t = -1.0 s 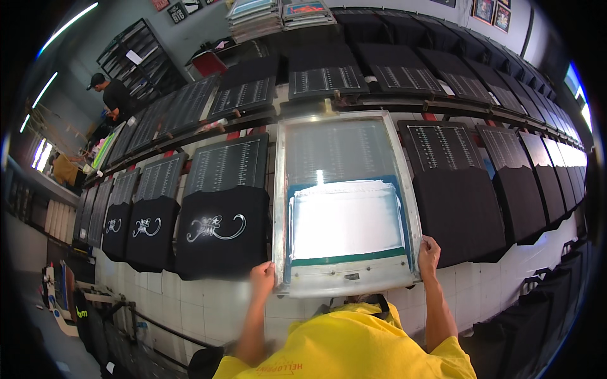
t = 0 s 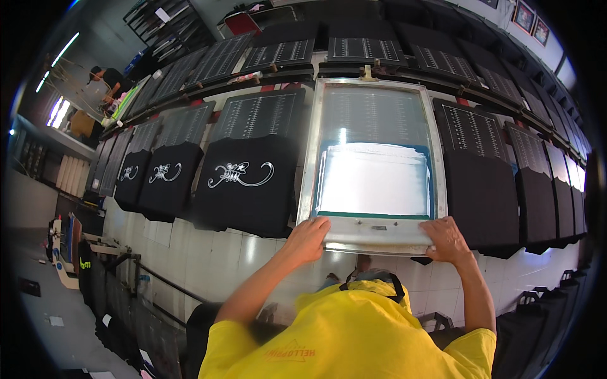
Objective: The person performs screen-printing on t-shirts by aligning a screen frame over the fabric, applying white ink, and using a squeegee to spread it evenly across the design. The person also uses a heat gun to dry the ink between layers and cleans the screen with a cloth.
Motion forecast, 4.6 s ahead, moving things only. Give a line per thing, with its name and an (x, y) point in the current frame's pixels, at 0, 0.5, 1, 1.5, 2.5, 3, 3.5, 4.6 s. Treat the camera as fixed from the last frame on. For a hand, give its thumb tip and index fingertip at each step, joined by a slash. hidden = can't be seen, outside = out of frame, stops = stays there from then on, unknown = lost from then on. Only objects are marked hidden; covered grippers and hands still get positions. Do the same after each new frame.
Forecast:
metal squeegee with green blade: (374, 231) (375, 218) (373, 229) (375, 173) (373, 228) (375, 180) (376, 163) (374, 223)
left hand: (317, 243)/(326, 225) (315, 219)/(323, 212) (319, 229)/(325, 222) (321, 176)/(329, 167) (318, 229)/(324, 221) (321, 182)/(328, 174) (320, 163)/(328, 155) (319, 222)/(325, 216)
right hand: (431, 245)/(424, 226) (429, 229)/(430, 222) (428, 240)/(425, 230) (426, 187)/(424, 178) (425, 242)/(423, 228) (425, 195)/(424, 184) (428, 176)/(426, 169) (427, 239)/(425, 224)

